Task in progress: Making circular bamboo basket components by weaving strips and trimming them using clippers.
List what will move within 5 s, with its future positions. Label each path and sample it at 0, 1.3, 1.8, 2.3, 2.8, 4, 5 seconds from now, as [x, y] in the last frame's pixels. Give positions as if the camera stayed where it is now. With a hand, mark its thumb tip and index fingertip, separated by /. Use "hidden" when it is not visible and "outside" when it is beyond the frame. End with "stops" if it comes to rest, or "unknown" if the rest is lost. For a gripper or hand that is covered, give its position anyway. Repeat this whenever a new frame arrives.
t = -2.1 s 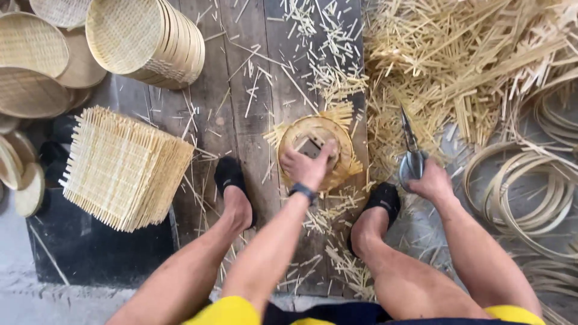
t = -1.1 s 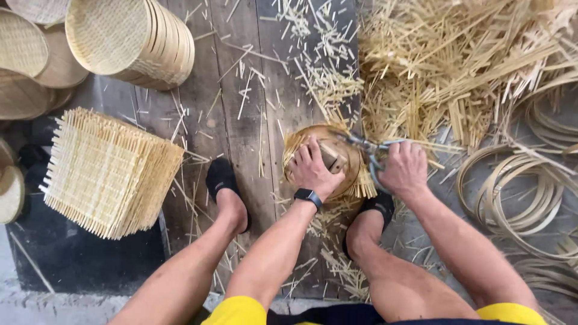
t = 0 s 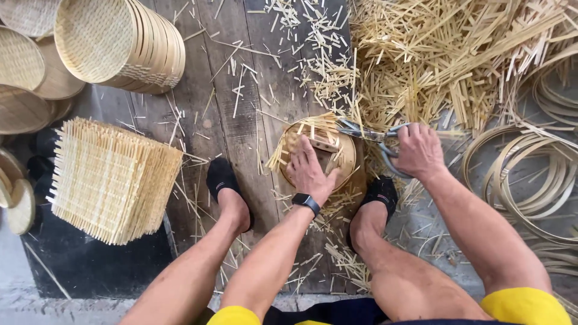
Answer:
large metal scissors: [377, 139] [375, 139] [375, 141] [372, 141] [378, 143] [358, 143] [445, 115]
round wooden mold with block handle: [319, 153] [324, 159] [327, 161] [319, 162] [322, 161] [312, 169] [314, 159]
round woven bamboo tray: [317, 156] [324, 161] [326, 163] [319, 163] [322, 162] [312, 170] [316, 159]
left hand: [337, 171]/[300, 134] [344, 171]/[297, 141] [330, 187]/[323, 137] [325, 185]/[333, 141] [317, 185]/[311, 136] [313, 200]/[332, 159] [314, 163]/[289, 152]
right hand: [385, 147]/[406, 138] [381, 147]/[402, 133] [391, 140]/[395, 131] [391, 144]/[394, 137] [385, 149]/[406, 144] [370, 152]/[386, 135] [426, 129]/[433, 131]

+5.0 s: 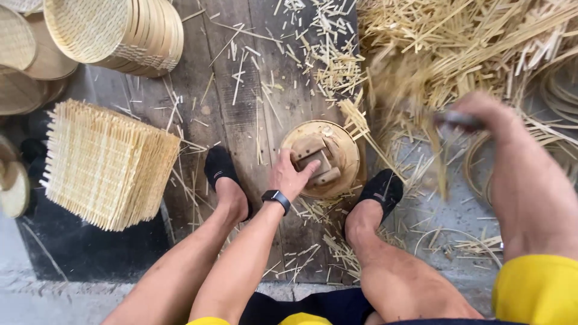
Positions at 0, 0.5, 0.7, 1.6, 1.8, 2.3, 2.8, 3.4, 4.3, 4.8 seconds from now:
large metal scissors: [457, 121] [424, 124] stops
round wooden mold with block handle: [318, 160] [327, 179] [329, 179] [328, 180] [331, 180] [332, 163] [354, 161] [355, 167] [423, 161] [438, 177]
round woven bamboo tray: [320, 160] [329, 178] [331, 177] [329, 180] [332, 180] [332, 163] [343, 150] [346, 150] [319, 154] [133, 21]
left hand: [317, 164]/[292, 152] [328, 141]/[321, 134] [337, 140]/[333, 138] [295, 171]/[292, 169] [296, 168]/[290, 166] [327, 195]/[329, 192] [310, 184]/[305, 168] [333, 156]/[330, 143] [298, 191]/[298, 165] [152, 87]/[160, 73]
right hand: [435, 132]/[442, 135] [392, 156]/[402, 147] [364, 170]/[372, 163] [399, 132]/[405, 123] [373, 185]/[374, 183] [363, 181]/[359, 182] [368, 163]/[356, 155] [354, 171]/[354, 153] [449, 178]/[429, 156] [465, 192]/[455, 171]

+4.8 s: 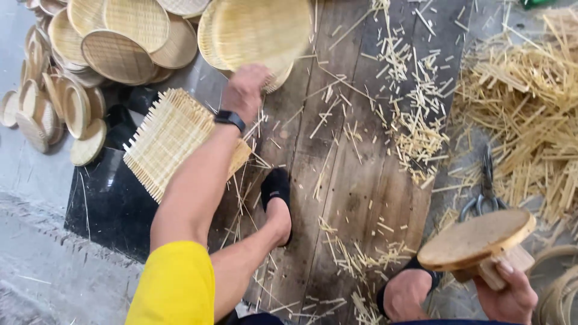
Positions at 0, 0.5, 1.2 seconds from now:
round wooden mold with block handle: [479, 244] [475, 246] [396, 196]
round woven bamboo tray: [264, 29] [229, 20] [234, 20]
left hand: [257, 81]/[268, 73] [229, 62]/[238, 55] [359, 170]/[358, 164]
right hand: [505, 266]/[497, 244] [498, 266]/[498, 237] [442, 199]/[417, 189]

